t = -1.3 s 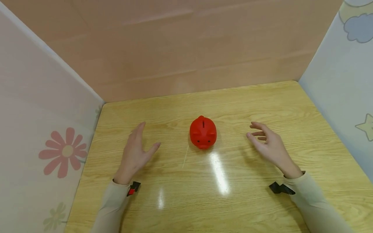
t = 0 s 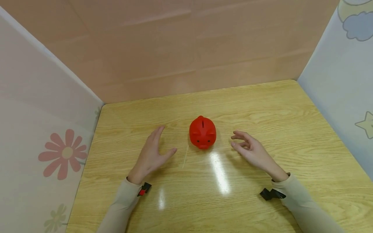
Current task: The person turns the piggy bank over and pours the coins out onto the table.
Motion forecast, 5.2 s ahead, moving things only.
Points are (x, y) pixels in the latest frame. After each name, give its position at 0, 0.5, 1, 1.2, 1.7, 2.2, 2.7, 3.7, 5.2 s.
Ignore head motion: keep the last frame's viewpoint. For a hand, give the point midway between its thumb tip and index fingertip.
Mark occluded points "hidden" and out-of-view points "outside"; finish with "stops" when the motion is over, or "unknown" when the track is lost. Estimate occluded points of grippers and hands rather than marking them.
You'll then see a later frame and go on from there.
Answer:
left hand: (172, 138) (177, 140) (182, 141) (185, 141) (193, 140) (198, 138) (200, 136) (197, 133) (198, 130)
right hand: (237, 138) (233, 141) (228, 141) (226, 141) (222, 140) (219, 137) (216, 135) (213, 138) (212, 132)

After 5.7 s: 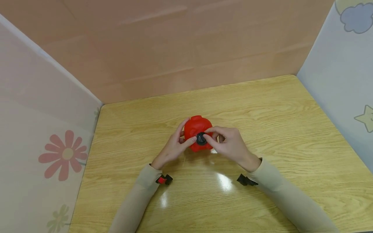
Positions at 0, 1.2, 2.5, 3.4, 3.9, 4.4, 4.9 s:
round black stopper: (202, 138) (202, 138) (205, 144) (202, 144) (201, 144) (202, 145) (216, 133)
right hand: (208, 138) (205, 143) (207, 149) (204, 147) (205, 147) (208, 145) (219, 135)

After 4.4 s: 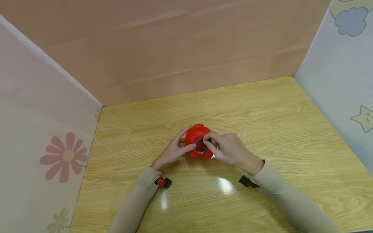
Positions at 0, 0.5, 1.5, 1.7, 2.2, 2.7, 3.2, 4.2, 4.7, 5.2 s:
red piggy bank: (199, 140) (196, 140) (192, 138) (193, 138) (195, 138) (195, 138) (196, 137) (200, 132) (199, 129) (200, 134)
round black stopper: (202, 145) (216, 133) (255, 126) (261, 126) (265, 126) stops
left hand: (197, 136) (193, 135) (189, 133) (190, 134) (191, 134) (191, 134) (194, 135) (197, 136) (193, 130) (195, 135)
right hand: (208, 145) (219, 135) (259, 125) (265, 124) (270, 125) (265, 122) (232, 135) (207, 130) (209, 127) (206, 131)

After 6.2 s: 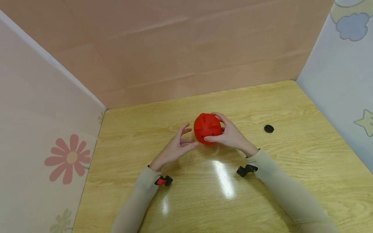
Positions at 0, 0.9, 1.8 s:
red piggy bank: hidden (204, 144) (208, 130)

